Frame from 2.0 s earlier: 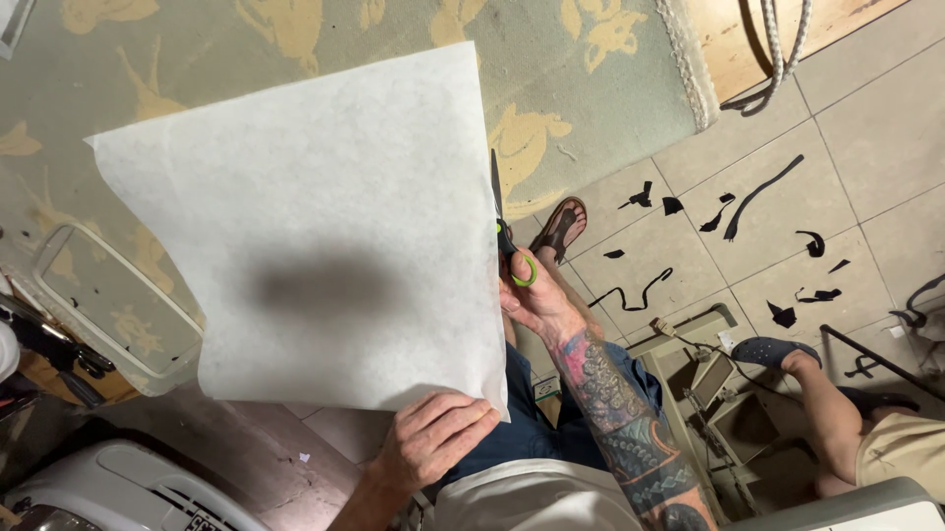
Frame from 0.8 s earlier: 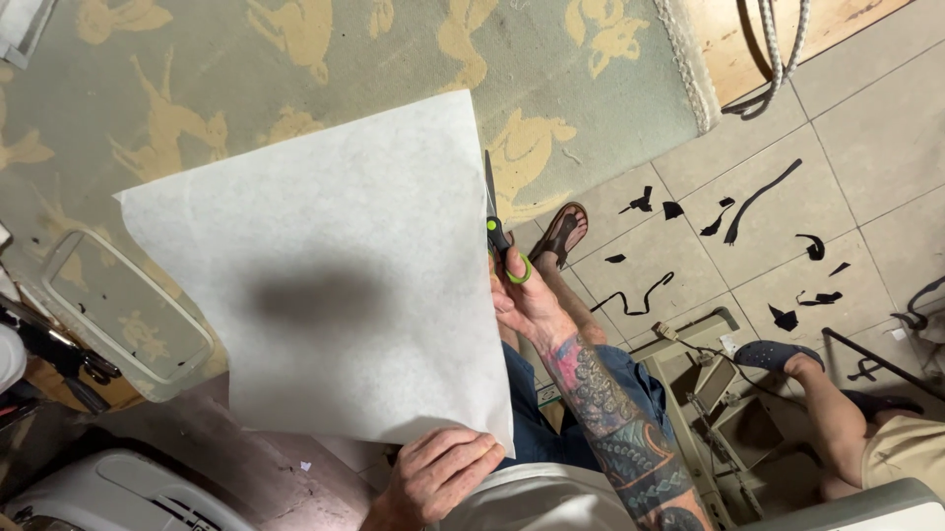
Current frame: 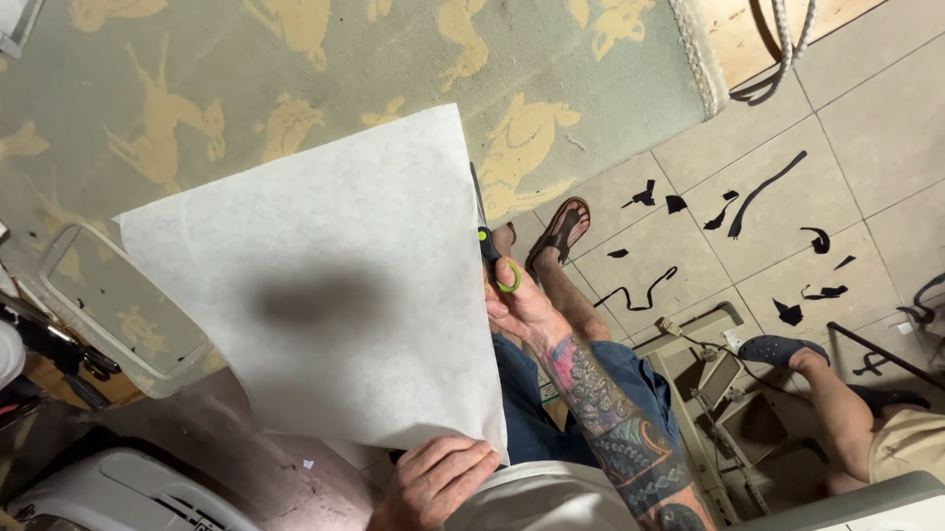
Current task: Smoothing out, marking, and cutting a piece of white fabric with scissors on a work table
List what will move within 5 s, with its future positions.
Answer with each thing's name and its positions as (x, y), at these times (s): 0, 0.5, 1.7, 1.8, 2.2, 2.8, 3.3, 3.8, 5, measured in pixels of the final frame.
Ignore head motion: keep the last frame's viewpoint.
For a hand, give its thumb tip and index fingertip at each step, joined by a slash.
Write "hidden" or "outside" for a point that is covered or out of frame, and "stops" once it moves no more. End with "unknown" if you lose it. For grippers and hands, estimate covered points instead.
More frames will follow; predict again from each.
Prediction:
green-handled scissors: (486, 240) (488, 220) (559, 6) (565, 9) outside stops
white fabric sheet: (340, 283) (351, 311) (59, 389) outside hidden outside outside outside outside
left hand: (488, 462)/(496, 456) (499, 484)/(505, 486) outside unknown
right hand: (505, 265)/(507, 282) (506, 239)/(481, 259) (588, 53)/(598, 35) (578, 69)/(602, 36) unknown

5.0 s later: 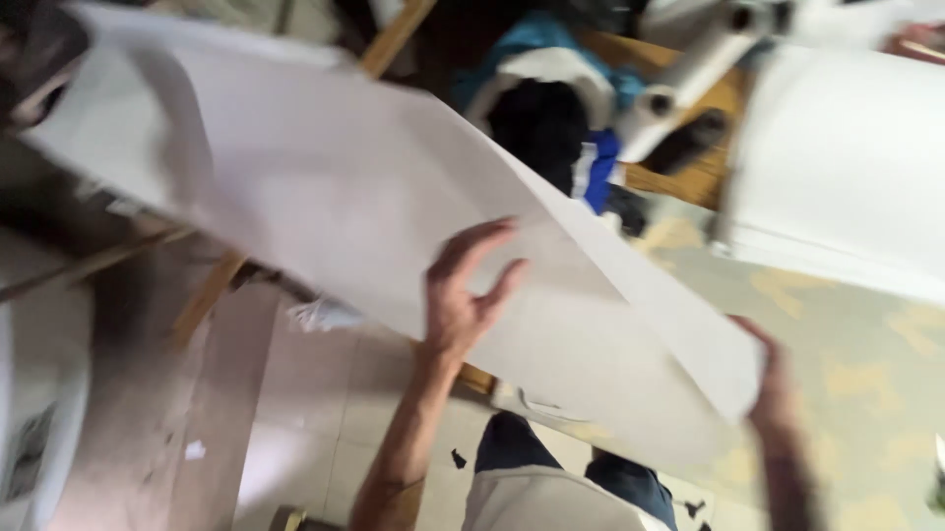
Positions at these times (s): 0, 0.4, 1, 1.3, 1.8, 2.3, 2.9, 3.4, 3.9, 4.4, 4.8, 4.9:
white fabric sheet: (472, 258) (833, 426) outside (917, 463) (816, 401) (802, 396) (782, 383) (778, 386) (792, 390) (791, 384) (809, 375) (809, 375)
left hand: (533, 261)/(521, 230) (704, 390)/(714, 334) (770, 427)/(780, 388) (670, 384)/(655, 357) (686, 367)/(670, 363) (676, 387)/(660, 372) (649, 413)/(630, 401) (642, 421)/(634, 411) (761, 405)/(776, 368) (778, 389)/(783, 342) (795, 388)/(790, 339) (804, 388)/(789, 339)

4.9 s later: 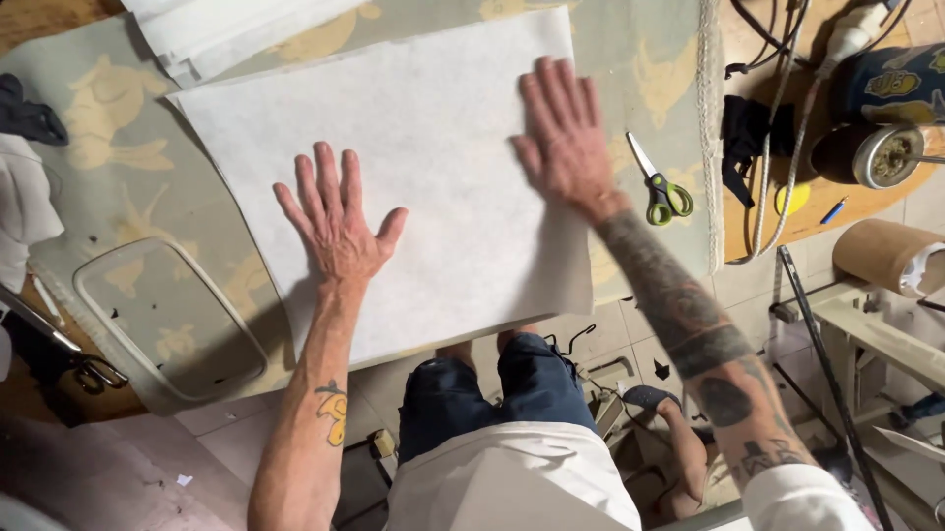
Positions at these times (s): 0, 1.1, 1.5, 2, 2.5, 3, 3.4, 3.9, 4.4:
green-handled scissors: (659, 183) (449, 209) (589, 89) (578, 86) (574, 60) (593, 215) (620, 299) (600, 190) (574, 30)
left hand: (406, 208)/(350, 154) (391, 204)/(347, 150) (425, 196)/(387, 133) (538, 141)/(531, 58) (540, 147)/(526, 58) (550, 158)/(530, 59) (550, 155)/(526, 65) (555, 158)/(543, 62) (546, 161)/(541, 65)
right hand: (517, 136)/(528, 78) (450, 213)/(448, 209) (589, 99)/(588, 87) (576, 84)/(579, 70) (580, 58)/(567, 44) (606, 229)/(580, 209) (639, 311)/(605, 300) (610, 196)/(596, 175) (592, 37)/(571, 16)

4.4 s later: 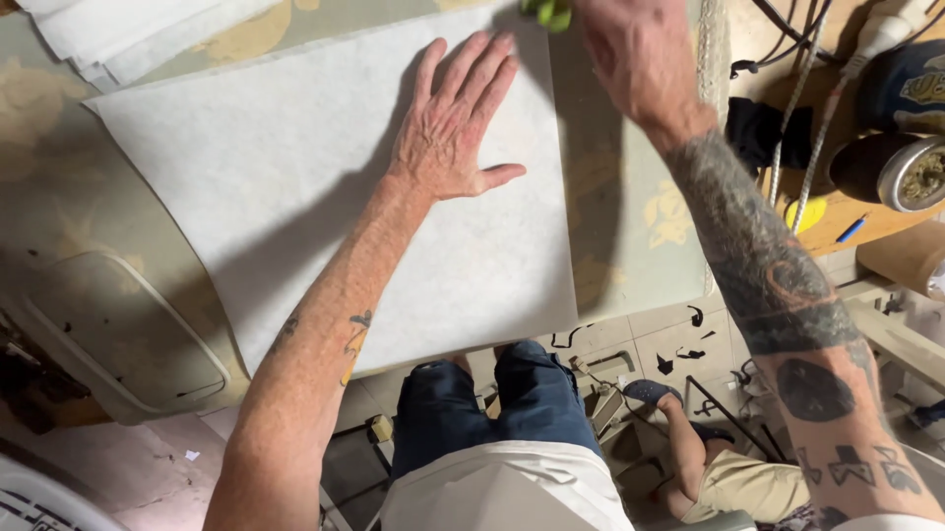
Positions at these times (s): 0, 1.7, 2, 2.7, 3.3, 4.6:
green-handled scissors: (558, 12) (605, 318) (632, 363) (593, 412) (570, 373) (549, 329)
white fabric sheet: (354, 192) (354, 192) (354, 192) (354, 192) (354, 192) (378, 227)
right hand: (574, 22)/outside (582, 339)/(578, 315) (611, 388)/(621, 360) (598, 423)/(606, 411) (547, 397)/(554, 376) (562, 354)/(540, 337)

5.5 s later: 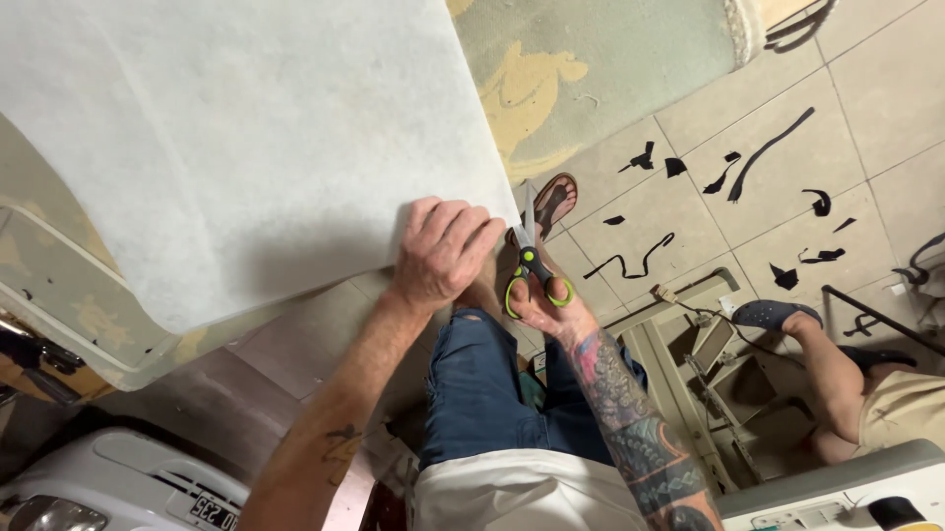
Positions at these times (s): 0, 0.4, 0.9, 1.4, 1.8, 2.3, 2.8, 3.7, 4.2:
green-handled scissors: (529, 258) (526, 260) (523, 257) (516, 256) (509, 257) (512, 238) (514, 229) (514, 209) (509, 210)
white fabric sheet: (258, 140) (270, 141) (268, 142) (262, 146) (277, 153) (291, 171) (304, 202) (336, 267) (335, 277)
left hand: (497, 220)/(497, 223) (500, 217)/(498, 222) (498, 227)/(501, 232) (492, 258)/(493, 264) (478, 292)/(479, 297) (488, 346)/(492, 345) (501, 386)/(499, 390) (512, 463)/(512, 466) (501, 475)/(507, 480)
right hand: (560, 281)/(521, 246) (558, 289)/(517, 262) (553, 286)/(510, 290) (541, 284)/(506, 291) (531, 287)/(499, 290) (534, 273)/(508, 257) (528, 261)/(501, 250) (525, 246)/(489, 241) (523, 242)/(475, 223)

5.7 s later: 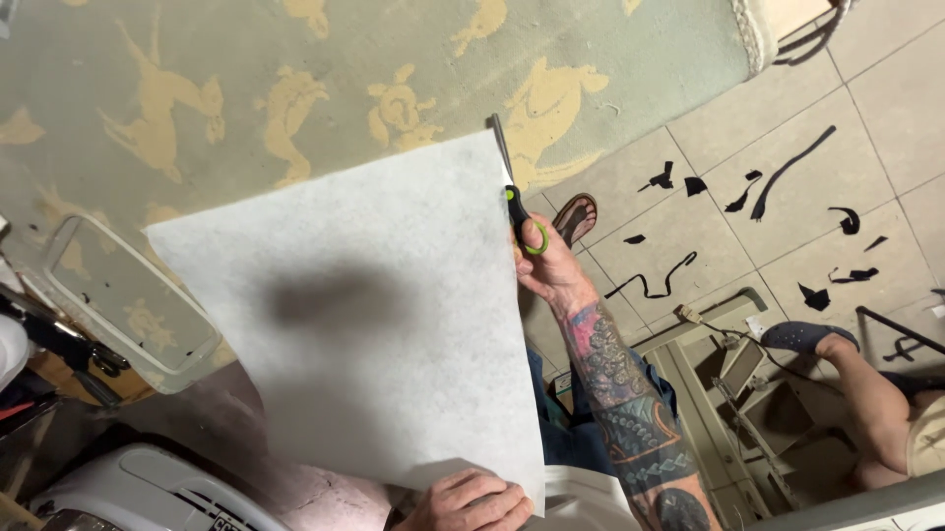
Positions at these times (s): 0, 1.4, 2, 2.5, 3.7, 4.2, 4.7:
green-handled scissors: (512, 198) (551, 13) stops
white fabric sheet: (369, 317) hidden outside outside stops
long white fabric sheet: hidden outside outside outside outside outside (59, 270)
right hand: (531, 230)/(508, 243) outside outside outside outside outside outside

